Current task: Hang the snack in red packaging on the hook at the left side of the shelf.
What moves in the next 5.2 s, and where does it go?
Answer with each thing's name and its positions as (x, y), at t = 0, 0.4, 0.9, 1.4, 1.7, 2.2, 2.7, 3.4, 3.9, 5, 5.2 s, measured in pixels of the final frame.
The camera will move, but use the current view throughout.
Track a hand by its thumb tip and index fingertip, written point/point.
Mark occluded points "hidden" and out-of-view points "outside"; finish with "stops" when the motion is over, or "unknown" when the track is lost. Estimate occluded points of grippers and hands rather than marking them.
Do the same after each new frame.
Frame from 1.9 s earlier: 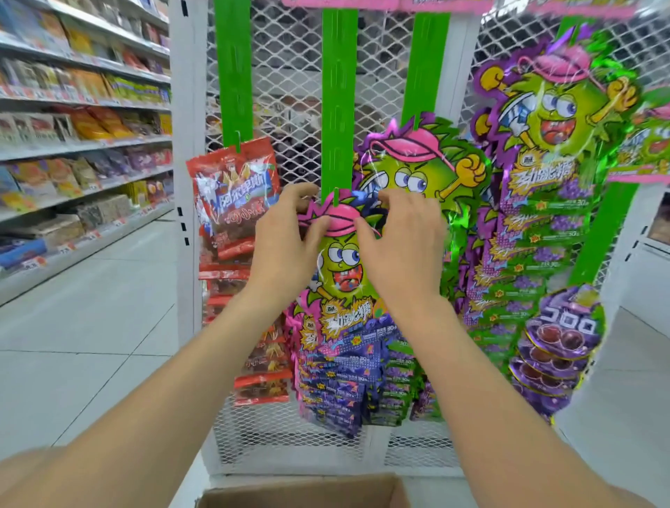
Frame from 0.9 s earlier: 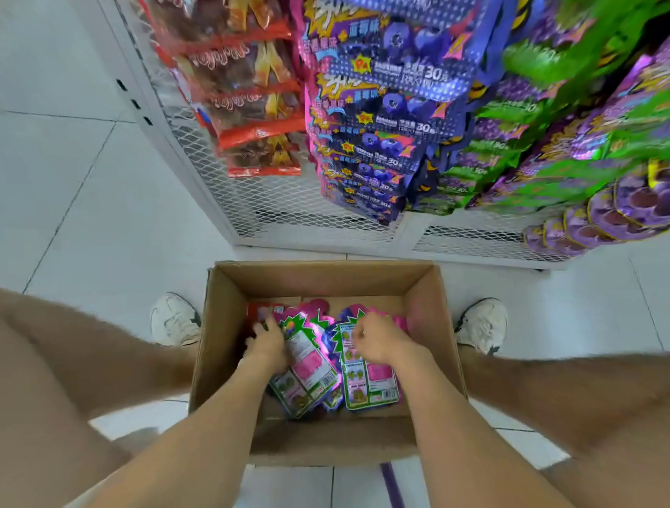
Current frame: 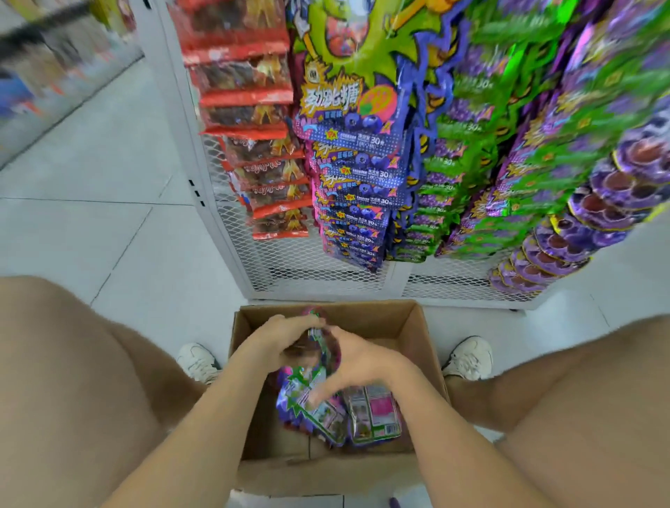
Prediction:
blue cartoon candy packet: (312, 344) (339, 314) (349, 172) outside outside (365, 55) stops
blue cartoon candy packet: (372, 414) (372, 414) (372, 414) (372, 414) (372, 414) (372, 414) (372, 414) (366, 366) (341, 329) outside outside
left hand: (333, 329)/(309, 333) (315, 265)/(316, 271) (345, 64)/(356, 46) outside outside outside (350, 279)/(351, 277) (314, 358)/(309, 365) (308, 310)/(318, 304) outside outside
right hand: (309, 400)/(315, 338) (338, 323)/(339, 297) (415, 83)/(395, 56) outside outside outside (376, 335)/(376, 332) (354, 388)/(366, 381) (360, 341)/(364, 327) outside outside

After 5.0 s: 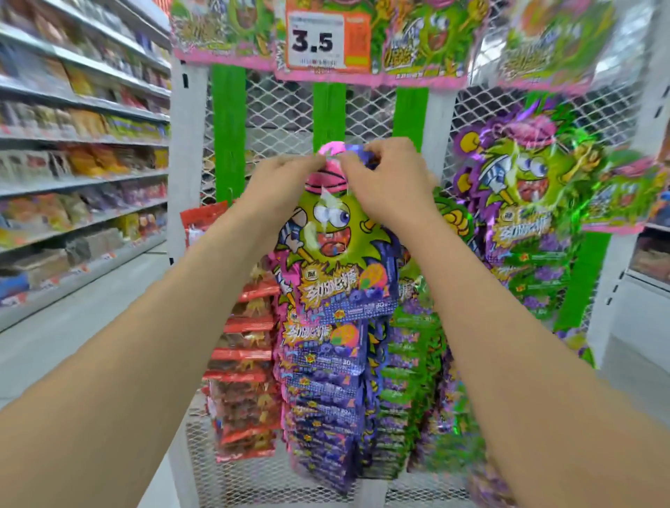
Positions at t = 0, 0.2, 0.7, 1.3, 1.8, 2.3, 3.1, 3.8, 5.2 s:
blue cartoon candy packet: (338, 236) (339, 237) (322, 320) stops
blue cartoon candy packet: outside outside outside outside outside outside (351, 272) (347, 223) (328, 229)
left hand: (329, 159)/(330, 172) (324, 158)/(327, 174) (312, 212)/(309, 171) outside outside outside (321, 193)/(318, 163) (335, 126)/(337, 141) (326, 161)/(307, 143)
right hand: (349, 154)/(369, 185) (342, 150)/(362, 174) (354, 196)/(371, 187) outside outside outside (370, 200)/(370, 178) (347, 124)/(355, 115) (347, 159)/(354, 138)

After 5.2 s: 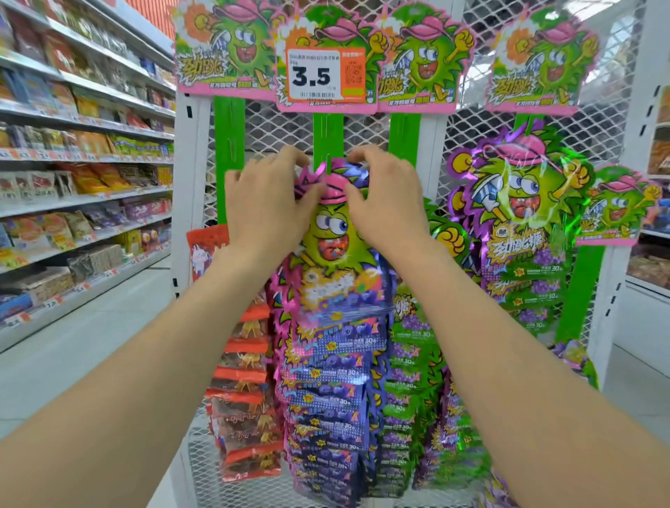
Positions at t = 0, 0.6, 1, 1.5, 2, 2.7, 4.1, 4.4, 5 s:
red snack packet: outside outside outside outside outside (270, 343) (226, 258) stops
left hand: (324, 184)/(305, 167) outside outside outside outside (241, 284)/(248, 275) (221, 289)/(210, 261) (277, 498)/(276, 493) outside
right hand: (344, 181)/(350, 161) outside outside outside outside (272, 307)/(278, 315) (254, 290)/(252, 281) outside outside

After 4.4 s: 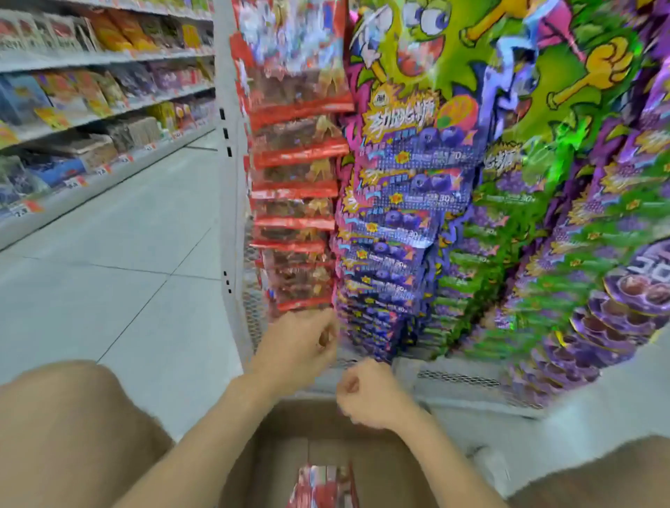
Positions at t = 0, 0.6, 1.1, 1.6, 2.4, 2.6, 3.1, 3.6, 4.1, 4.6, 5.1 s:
red snack packet: (327, 487) (324, 494) (322, 454) (325, 341) outside outside outside hidden hidden hidden hidden
red snack packet: outside outside outside outside outside outside outside outside outside (311, 501) (304, 418)
left hand: (331, 342)/(330, 338) (303, 481)/(298, 481) (315, 427)/(300, 429) (315, 311)/(314, 310) outside outside outside (312, 397)/(316, 396) (289, 466)/(289, 472) (290, 469)/(281, 477) (301, 385)/(306, 393)
right hand: (345, 391)/(348, 407) outside/(332, 481) (334, 460)/(323, 452) (340, 329)/(338, 322) outside outside outside (347, 438)/(349, 451) outside outside (338, 398)/(340, 384)

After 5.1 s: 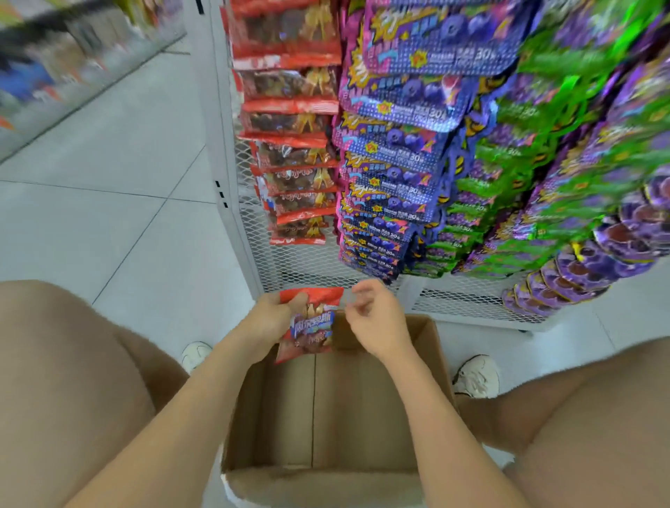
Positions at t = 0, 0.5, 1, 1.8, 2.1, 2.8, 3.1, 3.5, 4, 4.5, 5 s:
red snack packet: (309, 323) (316, 143) outside outside outside outside outside outside outside outside outside
left hand: (305, 294)/(310, 301) (308, 111)/(311, 120) unknown
right hand: (342, 306)/(345, 293) (344, 133)/(339, 141) unknown

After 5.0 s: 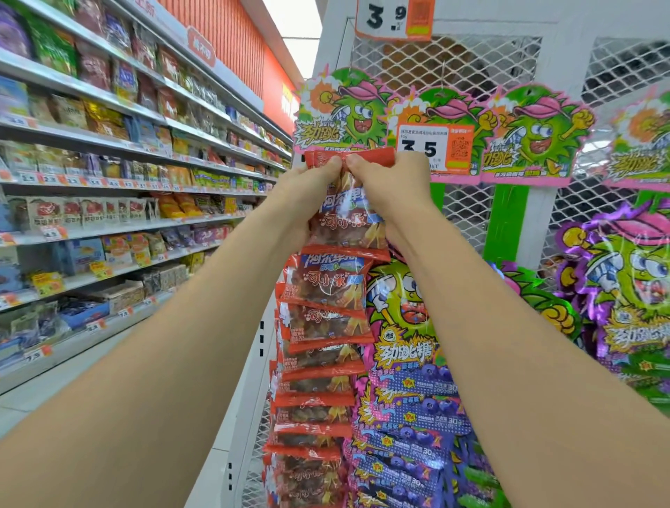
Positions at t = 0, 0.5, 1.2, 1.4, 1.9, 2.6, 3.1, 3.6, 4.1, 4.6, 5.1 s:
red snack packet: (348, 206) (346, 207) (344, 222) (343, 221) (346, 208) (330, 223) (332, 229) (332, 218) (324, 226) stops
left hand: (346, 155)/(340, 174) (335, 167)/(340, 178) (338, 173)/(341, 177) (346, 174)/(341, 181) (341, 166)/(341, 172) (329, 187)/(325, 188) (315, 240)/(299, 238) (309, 221)/(290, 189) (300, 251)/(276, 224) (289, 344)/(270, 310) (334, 450)/(346, 404)
right hand: (347, 157)/(356, 173) (341, 158)/(379, 178) (348, 175)/(351, 167) (352, 168)/(353, 169) (334, 148)/(336, 150) (361, 177)/(357, 166) (350, 227)/(378, 216) (349, 221)/(376, 200) (347, 249)/(346, 257) (331, 361)/(350, 324) (432, 414)/(476, 373)

